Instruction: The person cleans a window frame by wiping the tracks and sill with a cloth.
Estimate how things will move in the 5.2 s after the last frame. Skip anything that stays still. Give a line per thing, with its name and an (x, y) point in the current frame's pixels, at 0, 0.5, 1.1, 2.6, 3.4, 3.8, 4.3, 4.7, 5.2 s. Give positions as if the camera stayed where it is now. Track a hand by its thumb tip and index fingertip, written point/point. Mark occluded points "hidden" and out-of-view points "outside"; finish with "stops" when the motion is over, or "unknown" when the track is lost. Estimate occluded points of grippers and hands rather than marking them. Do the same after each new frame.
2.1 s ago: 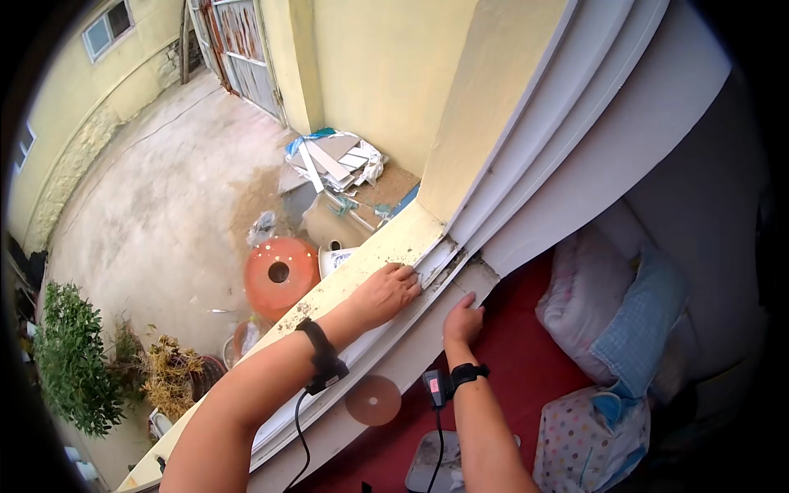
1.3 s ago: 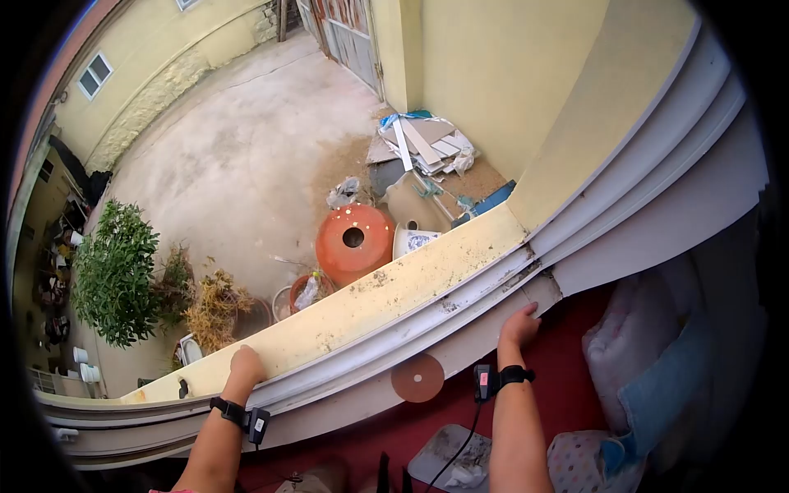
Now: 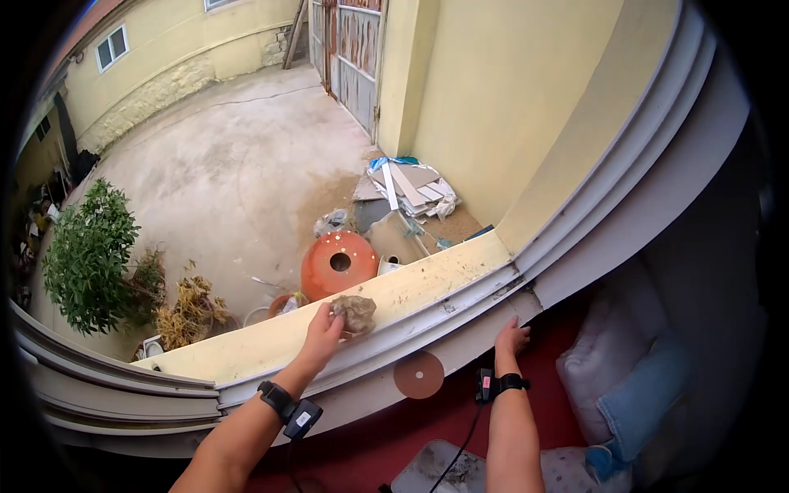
dirty grey-brown cloth: (354, 314) (369, 318) (422, 313) (487, 280) (448, 266) (450, 241) (466, 275) (462, 285) (481, 278)
left hand: (342, 316)/(344, 310) (357, 326)/(350, 306) (344, 342)/(331, 308) stops
right hand: (516, 318)/(517, 332) (375, 324)/(383, 307) (424, 326)/(422, 326) (486, 281)/(488, 281) (478, 260)/(486, 262) (483, 234)/(487, 235) (495, 259)/(500, 257) (473, 292)/(483, 280) (480, 294)/(484, 295)

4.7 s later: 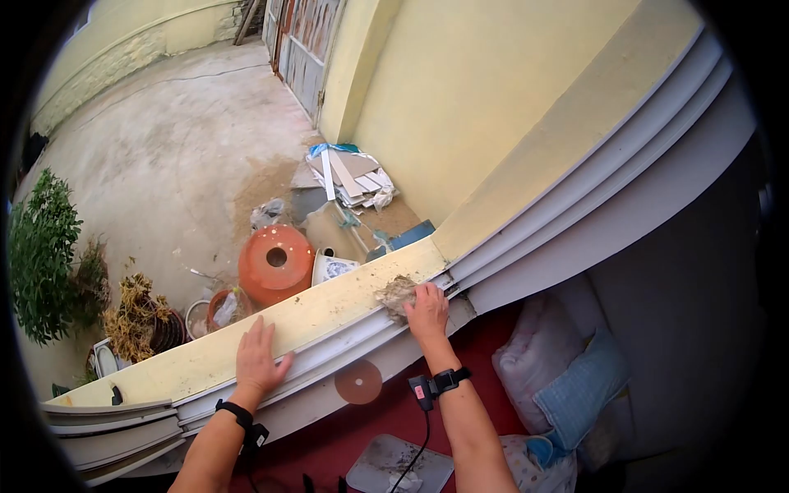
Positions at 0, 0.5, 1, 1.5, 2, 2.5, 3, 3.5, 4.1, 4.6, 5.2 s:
dirty grey-brown cloth: (397, 296) (415, 288) (435, 270) (419, 282) (412, 261) (447, 285) (441, 290) (433, 291) (447, 271) (431, 295) (419, 300)
right hand: (407, 303)/(417, 292) (415, 303)/(418, 303) (435, 284)/(442, 280) (424, 293)/(424, 295) (415, 265)/(417, 260) (455, 290)/(456, 284) (440, 296)/(449, 286) (432, 298)/(442, 296) (455, 288)/(456, 276) (432, 302)/(436, 294) (423, 307)/(425, 304)

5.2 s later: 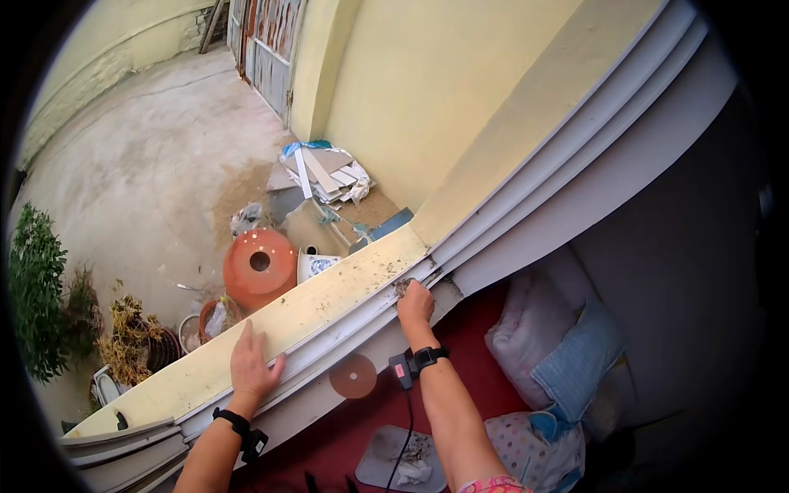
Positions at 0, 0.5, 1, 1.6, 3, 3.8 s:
dirty grey-brown cloth: (403, 288) (386, 249) (391, 307) (427, 278) (370, 314) (414, 271)
right hand: (409, 294)/(410, 291) (380, 250)/(382, 243) (393, 311)/(395, 297) (427, 284)/(429, 285) (375, 315)/(384, 308) (413, 276)/(420, 266)

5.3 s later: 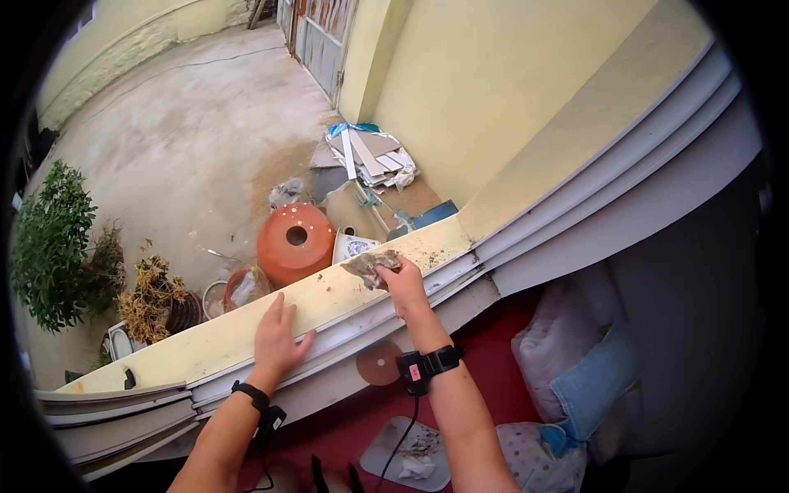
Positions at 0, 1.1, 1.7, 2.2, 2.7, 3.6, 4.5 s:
dirty grey-brown cloth: (371, 266) (409, 287) (368, 290) (475, 252) (466, 251) stops
right hand: (374, 268)/(374, 258) (408, 295)/(411, 293) (362, 291)/(366, 287) (478, 259)/(480, 257) (467, 257)/(470, 254) stops

